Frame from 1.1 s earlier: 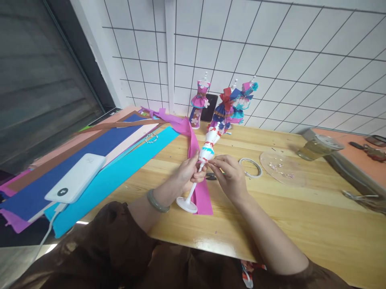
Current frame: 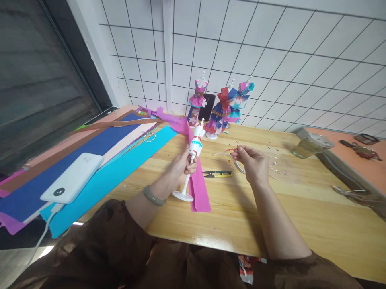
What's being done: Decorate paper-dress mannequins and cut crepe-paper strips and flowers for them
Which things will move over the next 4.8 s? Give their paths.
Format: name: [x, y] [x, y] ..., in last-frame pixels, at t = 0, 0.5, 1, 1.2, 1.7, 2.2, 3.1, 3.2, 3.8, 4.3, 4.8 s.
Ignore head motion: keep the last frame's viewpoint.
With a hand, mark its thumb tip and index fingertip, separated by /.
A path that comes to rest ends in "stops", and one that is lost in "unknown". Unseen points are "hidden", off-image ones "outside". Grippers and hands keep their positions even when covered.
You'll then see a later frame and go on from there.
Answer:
small red paper scrap: [231, 149] [225, 159] hidden hidden hidden hidden [228, 161] stops
right hand: [240, 147]/[236, 147] [228, 157]/[227, 158] [229, 163]/[226, 164] [228, 166]/[224, 168] [229, 170]/[224, 171] [202, 160]/[203, 157] [203, 155]/[200, 158] [202, 155]/[200, 158] [201, 156]/[200, 158] [202, 155]/[200, 160] [209, 152]/[207, 156]

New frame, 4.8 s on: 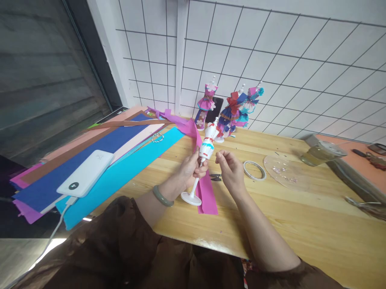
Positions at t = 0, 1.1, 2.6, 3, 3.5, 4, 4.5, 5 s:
left hand: [199, 146]/[208, 157] [201, 147]/[207, 159] [198, 146]/[200, 155] stops
right hand: [218, 155]/[216, 158] [220, 156]/[216, 155] [231, 164]/[245, 156] [237, 165]/[247, 160] [247, 171]/[255, 168] [240, 163]/[240, 164] [239, 170]/[236, 171] [232, 163]/[233, 163]

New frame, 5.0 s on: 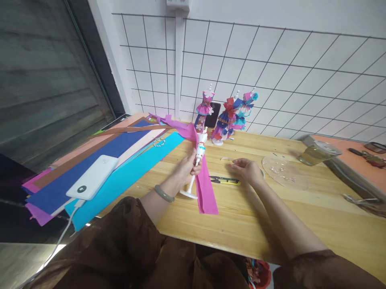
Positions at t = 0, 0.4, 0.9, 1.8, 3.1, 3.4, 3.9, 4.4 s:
white mini mannequin on a stand: [200, 154] [200, 153] [199, 153] [202, 147] [204, 149] [199, 149] [191, 158] [196, 163]
yellow and black thread snips: [225, 180] [225, 180] [225, 180] [225, 180] [225, 180] [225, 180] [219, 180] [229, 162]
long magenta crepe-paper strip: [194, 141] [194, 141] [194, 141] [194, 141] [194, 141] [194, 141] [194, 141] [209, 148]
left hand: [196, 149]/[200, 158] [195, 148]/[199, 159] [195, 148]/[200, 156] [199, 148]/[200, 146] [205, 154]/[202, 142] [204, 150]/[200, 138] [197, 144]/[197, 143] [206, 158]/[203, 154]
right hand: [231, 165]/[232, 164] [236, 171]/[230, 168] [256, 172]/[257, 178] [205, 146]/[204, 139] [228, 132]/[226, 135] [228, 131]/[220, 134] [221, 178]/[218, 180] [232, 168]/[230, 170]

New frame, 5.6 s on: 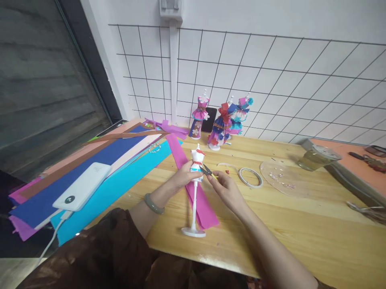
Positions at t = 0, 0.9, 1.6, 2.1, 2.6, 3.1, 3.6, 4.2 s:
white mini mannequin on a stand: [197, 175] [197, 176] [198, 176] [198, 178] [198, 178] [198, 179] [201, 177] [207, 176]
yellow and black thread snips: [209, 173] [210, 172] [209, 174] [208, 175] [208, 174] [210, 172] [220, 177] hidden
left hand: [204, 174]/[204, 166] [205, 176]/[204, 169] [205, 178]/[202, 170] [206, 179]/[203, 172] [206, 179]/[203, 172] [207, 181]/[204, 175] [210, 178]/[207, 171] [213, 177]/[212, 166]
right hand: [208, 176]/[206, 178] [209, 178]/[206, 178] [207, 177]/[205, 179] [206, 178]/[204, 179] [207, 178]/[206, 177] [211, 175]/[210, 176] [220, 182]/[224, 183] [214, 173]/[206, 171]

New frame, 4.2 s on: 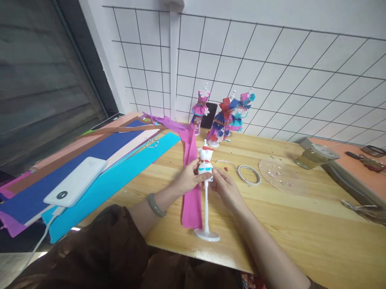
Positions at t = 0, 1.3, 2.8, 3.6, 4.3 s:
white mini mannequin on a stand: [206, 173] [207, 177] [214, 174] [206, 177] [216, 177]
left hand: [212, 174]/[211, 162] [199, 163]/[200, 166] [193, 155]/[198, 160] [202, 160]/[199, 166] [201, 160]/[202, 162]
right hand: [213, 170]/[205, 168] [213, 170]/[205, 169] [216, 169]/[209, 169] [209, 174]/[207, 172] [214, 174]/[211, 174]

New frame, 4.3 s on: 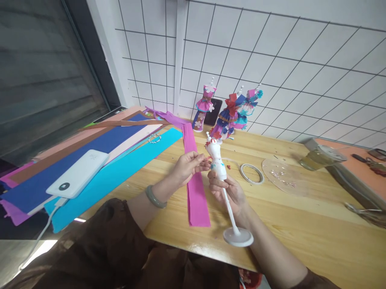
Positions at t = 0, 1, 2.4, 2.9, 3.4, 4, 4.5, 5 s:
left hand: [206, 157]/[206, 159] [204, 156]/[204, 160] [210, 159]/[208, 164] [211, 164]/[207, 169] [209, 163]/[204, 169] [211, 163]/[212, 165] [209, 166]/[206, 169] [208, 166]/[206, 169]
right hand: [218, 171]/[215, 171] [223, 165]/[213, 166] [220, 167]/[211, 164] [215, 171]/[210, 168] [223, 165]/[210, 166] [220, 169]/[215, 164] [208, 174]/[212, 161] [219, 167]/[210, 173]

